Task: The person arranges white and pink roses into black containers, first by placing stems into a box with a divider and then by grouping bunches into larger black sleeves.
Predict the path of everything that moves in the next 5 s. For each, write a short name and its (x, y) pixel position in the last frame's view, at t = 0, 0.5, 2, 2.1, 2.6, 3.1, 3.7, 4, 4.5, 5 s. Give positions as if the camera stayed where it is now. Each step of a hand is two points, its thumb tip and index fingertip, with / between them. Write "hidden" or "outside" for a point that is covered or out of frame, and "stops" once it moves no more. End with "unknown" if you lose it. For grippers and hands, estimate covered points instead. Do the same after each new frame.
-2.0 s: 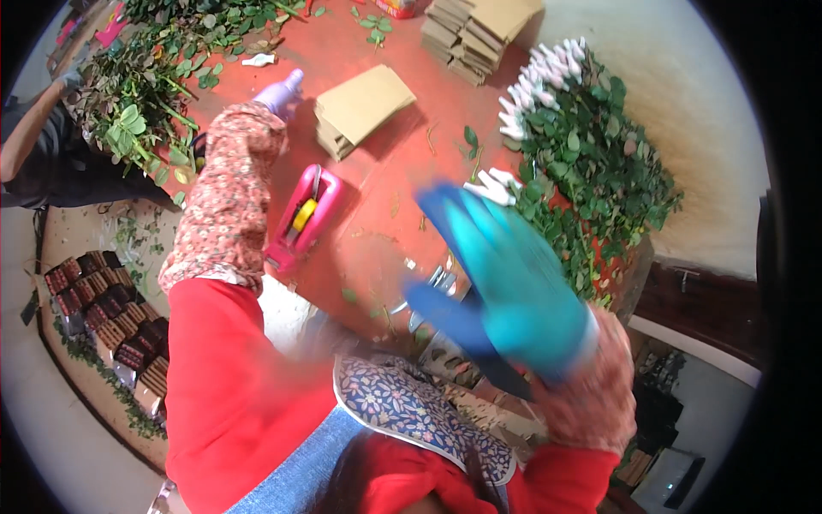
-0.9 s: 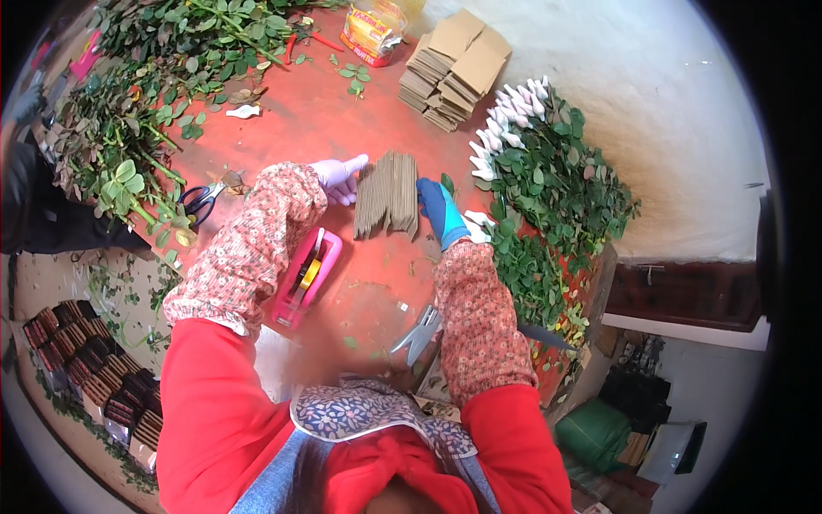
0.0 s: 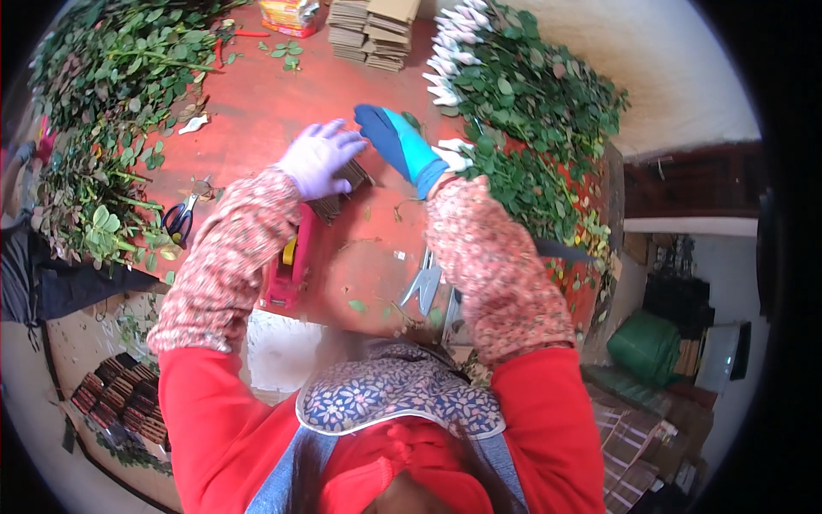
single brown cardboard divider: hidden (371, 151) (480, 274) (479, 274) (464, 271) (465, 270) (465, 273) (466, 275) (472, 276) (465, 272)
left hand: (346, 183)/(362, 142) (349, 154)/(360, 141) (470, 290)/(481, 274) (464, 295)/(475, 277) (447, 286)/(447, 276) (438, 294)/(455, 277) (447, 295)/(455, 282) (447, 300)/(458, 283) (448, 300)/(461, 285) (441, 294)/(455, 282)
right hand: (363, 117)/(353, 111) (589, 314)/(584, 283) (476, 282)/(483, 297) (474, 282)/(479, 296) (462, 278)/(471, 293) (472, 274)/(481, 252) (476, 290)/(474, 258) (475, 291)/(471, 257) (480, 285)/(474, 263) (473, 281)/(463, 262)

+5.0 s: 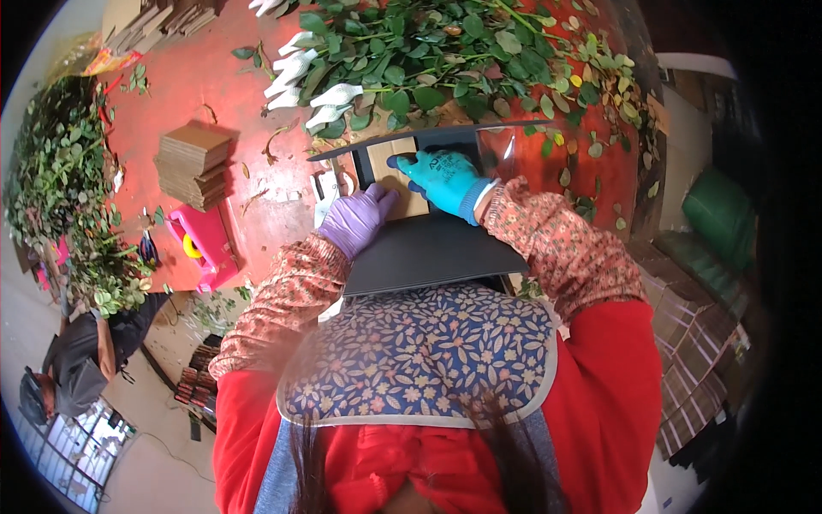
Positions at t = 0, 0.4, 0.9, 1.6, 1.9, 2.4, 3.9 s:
left hand: (377, 212)/(392, 192) (342, 191)/(357, 182) outside outside outside (230, 281)/(262, 252) (259, 289)/(263, 276)
right hand: (417, 183)/(394, 163) (411, 188)/(389, 158) (472, 279)/(440, 265) (533, 485)/(519, 476) (531, 508)/(518, 500) unknown

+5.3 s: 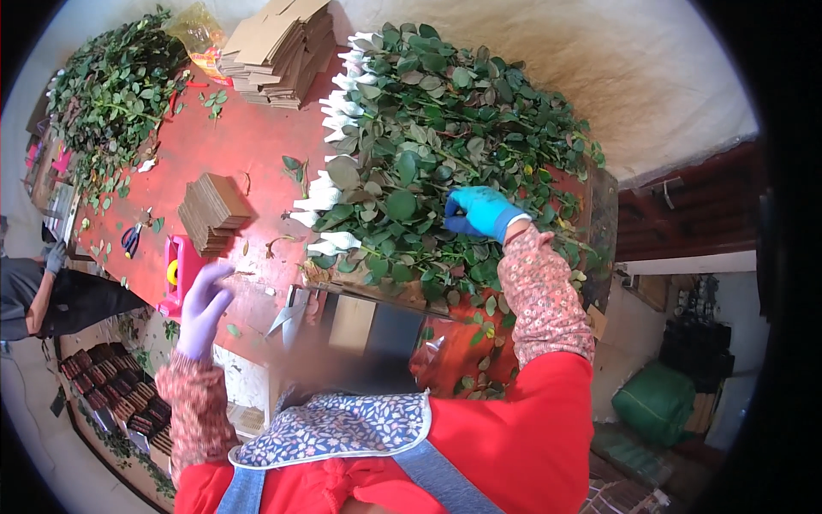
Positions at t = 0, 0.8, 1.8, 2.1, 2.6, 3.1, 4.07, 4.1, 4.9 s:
bunch of pink and white roses: (405, 206) (398, 194) (384, 195) (467, 112) (396, 123) (461, 154) (490, 133) (465, 135) (577, 138)
left hand: (229, 296)/(229, 269) (345, 224)/(353, 189) (340, 230)/(350, 209) (342, 229)/(347, 219) (340, 229)/(340, 224) (348, 200)/(356, 186) (348, 180)/(344, 155) (346, 175)/(342, 152) (299, 185)/(300, 164)
right hand: (449, 224)/(453, 210) (417, 187)/(412, 173) (403, 204)/(401, 191) (493, 145)/(487, 131) (424, 139)/(424, 132) (491, 184)/(487, 165) (512, 170)/(508, 154) (494, 179)/(488, 163) (569, 177)/(569, 166)

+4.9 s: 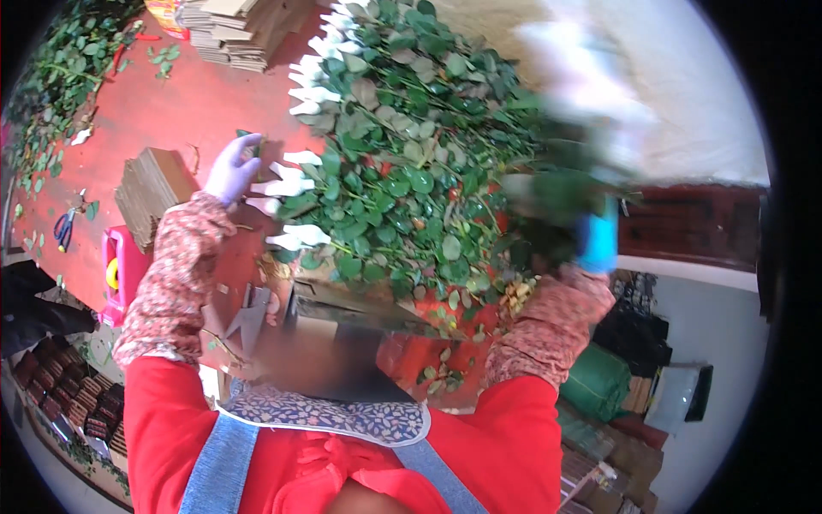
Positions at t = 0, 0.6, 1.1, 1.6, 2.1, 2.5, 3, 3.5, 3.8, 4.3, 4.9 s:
bunch of pink and white roses: (575, 161) (655, 340) (483, 209) (459, 225) (462, 225) (420, 232) (416, 289) (417, 270) (483, 294) (373, 319) (380, 333)
white foam bud net: hidden hidden (374, 170) (105, 203) hidden hidden hidden hidden hidden hidden hidden
white foam bud net: hidden hidden (424, 181) (389, 199) (115, 230) hidden hidden hidden hidden hidden hidden
white foam bud net: hidden hidden (380, 202) (349, 222) (347, 214) (232, 265) hidden hidden hidden hidden hidden
white foam bud net: hidden hidden (406, 115) (370, 144) (383, 132) (320, 165) (295, 269) hidden hidden hidden hidden
white foam bud net: hidden hidden (436, 218) (403, 234) (400, 237) (357, 257) (357, 329) (344, 349) (130, 306) hidden hidden
left hand: (254, 161)/(257, 136) (197, 217)/(204, 202) (318, 239)/(317, 249) (108, 214)/(144, 182) (111, 246)/(123, 262) (168, 280)/(180, 270) (237, 289)/(251, 293) (302, 357)/(303, 345) (112, 329)/(110, 328) (238, 331)/(244, 322) (312, 324)/(331, 312)
right hand: (561, 196)/(560, 184) (655, 328)/(648, 319) (493, 249)/(500, 222) (468, 261)/(478, 247) (471, 257)/(481, 245) (454, 262)/(460, 246) (447, 317)/(455, 296) (447, 305)/(459, 279) (497, 326)/(493, 314) (406, 349)/(402, 337) (415, 348)/(416, 341)

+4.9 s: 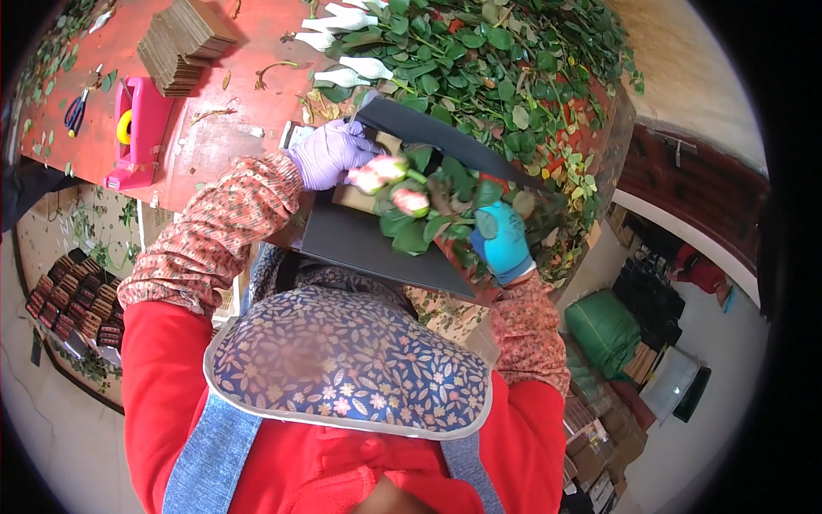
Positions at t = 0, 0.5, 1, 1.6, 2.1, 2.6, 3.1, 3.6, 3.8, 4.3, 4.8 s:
bunch of pink and white roses: (434, 200) (421, 192) (412, 191) (416, 194) (408, 191) (403, 183) (399, 186) (391, 168) (385, 168) stops
left hand: (359, 178)/(383, 166) (344, 208)/(364, 202) (353, 174)/(366, 149) (358, 175)/(373, 160) (366, 171)/(365, 142) (365, 151)/(367, 129) (319, 166)/(328, 159) (349, 216)/(356, 204) (339, 206)/(359, 212) (329, 192)/(347, 189) (332, 202)/(353, 199)
right hand: (472, 224)/(474, 215) (454, 210)/(450, 190) (459, 202)/(457, 185) (475, 208)/(474, 176) (439, 193)/(441, 187) (441, 203)/(442, 185) (450, 188)/(446, 169) (380, 204)/(385, 198) (379, 202)/(381, 197) stops

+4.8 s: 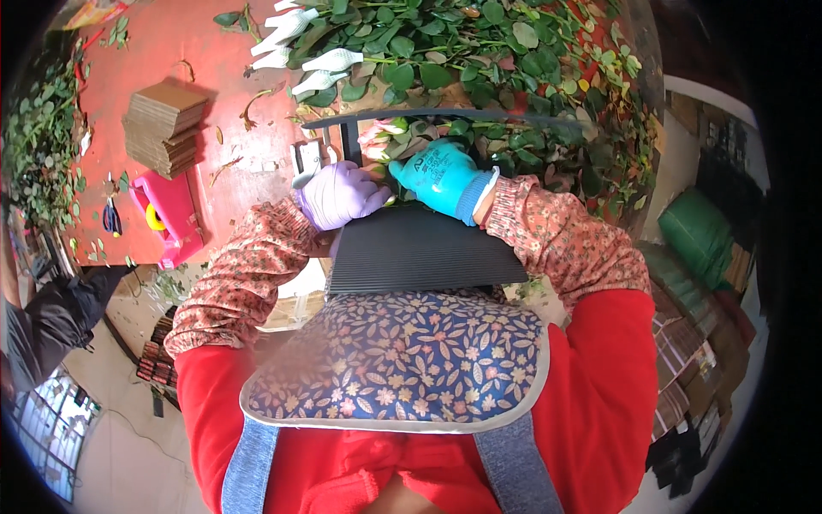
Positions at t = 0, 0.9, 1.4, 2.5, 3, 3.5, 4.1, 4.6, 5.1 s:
bunch of pink and white roses: (407, 149) (405, 154) (406, 153) (405, 159) (415, 157) (425, 156) (429, 154) (417, 172) (413, 176)
left hand: (368, 198)/(387, 188) (361, 207)/(382, 202) (365, 219)/(387, 211) (382, 186)/(380, 181) (381, 187)/(390, 167) (383, 189)/(398, 158) (378, 185)/(396, 161) (377, 195)/(390, 168) (377, 197)/(393, 175)
right hand: (412, 178)/(411, 172) (420, 192)/(415, 183) (415, 184)/(414, 179) (417, 157)/(413, 150) (427, 144)/(425, 123) (438, 132)/(436, 119) (443, 182)/(445, 188) (417, 141)/(414, 130) (415, 146)/(412, 137)

